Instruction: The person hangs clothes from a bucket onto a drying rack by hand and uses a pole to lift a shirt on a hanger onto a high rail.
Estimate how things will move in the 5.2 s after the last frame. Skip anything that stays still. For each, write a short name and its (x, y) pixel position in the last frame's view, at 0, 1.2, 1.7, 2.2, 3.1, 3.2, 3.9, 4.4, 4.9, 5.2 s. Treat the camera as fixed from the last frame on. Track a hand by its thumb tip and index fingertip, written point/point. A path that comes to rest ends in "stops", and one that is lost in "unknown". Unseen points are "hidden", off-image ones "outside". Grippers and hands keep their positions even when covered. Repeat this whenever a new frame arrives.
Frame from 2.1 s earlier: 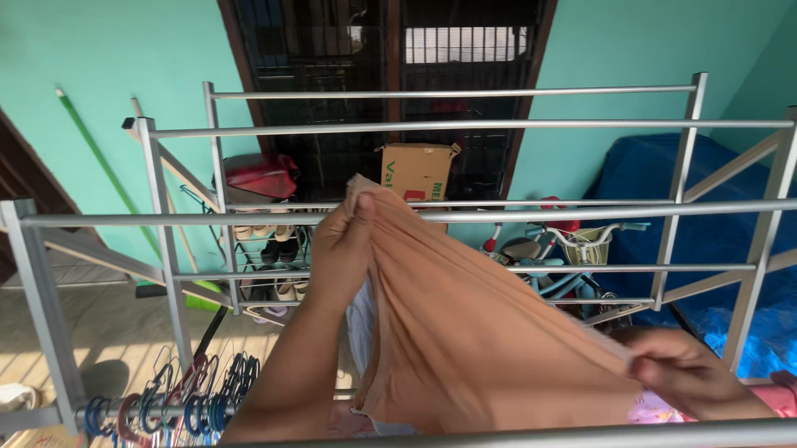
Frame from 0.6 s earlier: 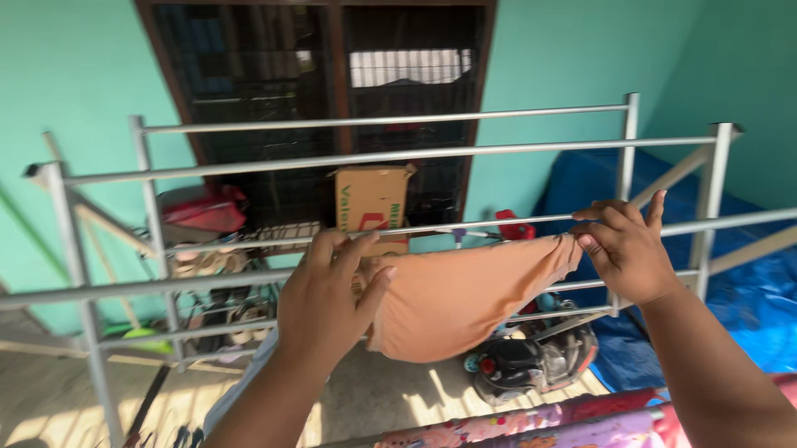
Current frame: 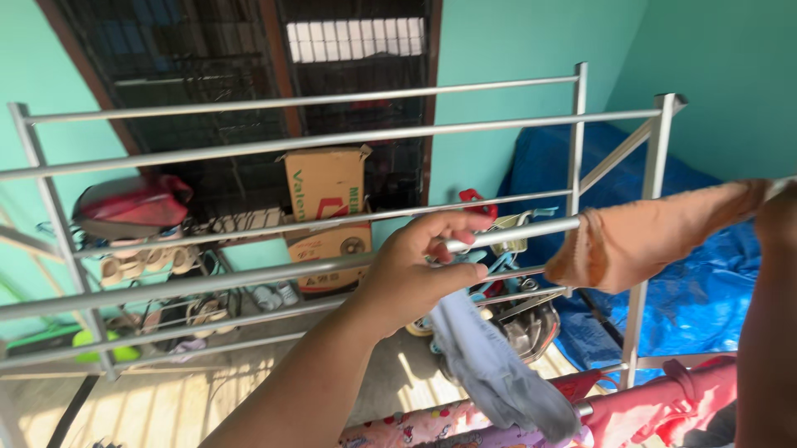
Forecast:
peach underwear: (654, 234) (574, 240) (574, 240) (574, 240) (574, 240) (574, 240) (574, 240) (574, 240) hidden hidden
light blue underwear: (492, 361) (427, 353) (393, 334) (374, 290) (379, 276) (401, 260) (439, 266) (434, 268) (434, 268) hidden
left hand: (481, 278)/(488, 226) (339, 306)/(325, 296) (324, 274)/(367, 271) (299, 261)/(302, 216) (210, 191)/(232, 199) (219, 141)/(243, 153) (387, 262)/(365, 235) (374, 291)/(355, 274) outside outside
right hand: (699, 211)/(706, 201) (505, 282)/(497, 275) (457, 338)/(464, 328) (470, 314)/(448, 304) (549, 266)/(540, 257) (554, 217)/(548, 195) (560, 188)/(555, 186) (561, 235)/(566, 210) outside outside

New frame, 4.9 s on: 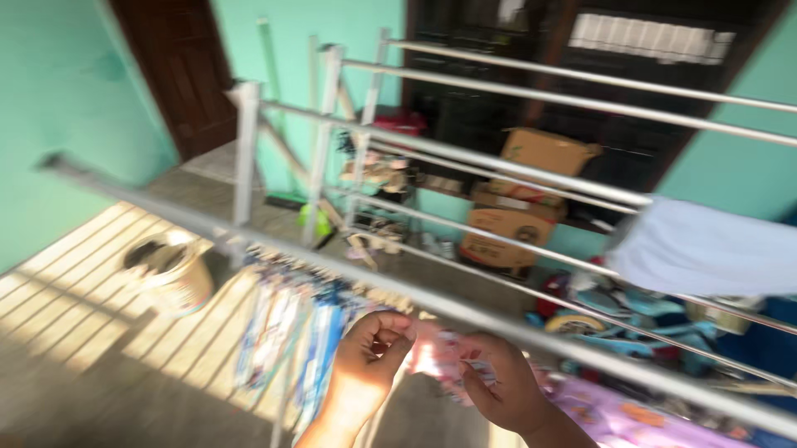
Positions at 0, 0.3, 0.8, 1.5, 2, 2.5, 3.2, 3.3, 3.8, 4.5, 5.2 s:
beige underwear: hidden hidden (162, 275) (162, 275) (162, 275) (162, 275) (129, 219) (121, 200) (112, 145) (166, 295) (234, 419)
left hand: (407, 341)/(404, 324) (186, 399)/(182, 383) (25, 355)/(24, 353) (99, 219)/(100, 221) (89, 216)/(94, 221) (99, 229)/(101, 238) (113, 202)/(124, 213) (106, 181)/(120, 187) (80, 116)/(95, 116) (140, 271)/(163, 265) (233, 346)/(260, 336)
right hand: (461, 367)/(464, 338) (260, 410)/(265, 344) (136, 346)/(146, 282) (162, 256)/(181, 230) (144, 228)/(157, 229) (184, 274)/(187, 276) (148, 214)/(150, 213) (141, 196)/(143, 197) (125, 148)/(127, 140) (132, 299)/(145, 301) (228, 419)/(255, 404)

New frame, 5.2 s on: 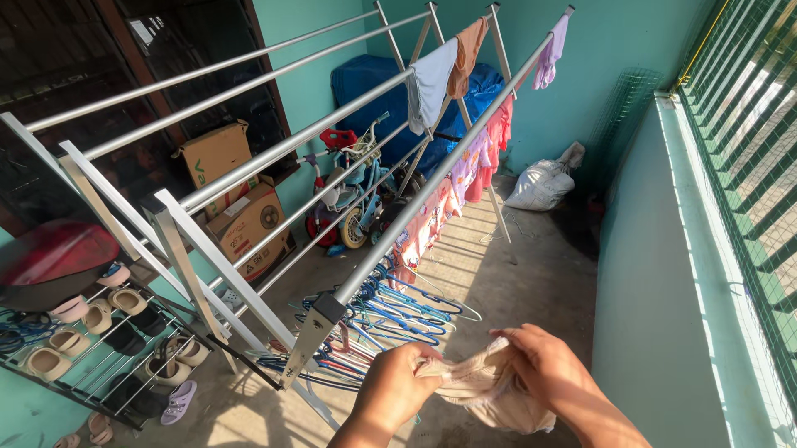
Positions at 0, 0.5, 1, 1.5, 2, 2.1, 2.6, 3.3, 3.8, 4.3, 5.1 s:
beige underwear: (488, 386) (521, 290) (552, 189) (475, 231) (418, 242) (414, 243) (396, 191) (318, 225) (329, 229) (341, 208) hidden
left hand: (444, 372)/(433, 353) (473, 293)/(488, 276) (530, 206)/(499, 197) (435, 205)/(437, 214) (390, 240)/(375, 247) (390, 233)/(376, 239) (392, 200)/(380, 208) (308, 251)/(307, 266) (317, 230)/(314, 238) (329, 211)/(303, 232) (424, 151)/(408, 157)
right hand: (506, 356)/(496, 336) (553, 260)/(540, 253) (605, 152)/(593, 149) (512, 201)/(518, 203) (454, 226)/(451, 222) (444, 213)/(440, 199) (408, 164)/(408, 155) (331, 184)/(328, 183) (344, 201)/(339, 199) (366, 183)/(358, 176) (415, 141)/(407, 123)

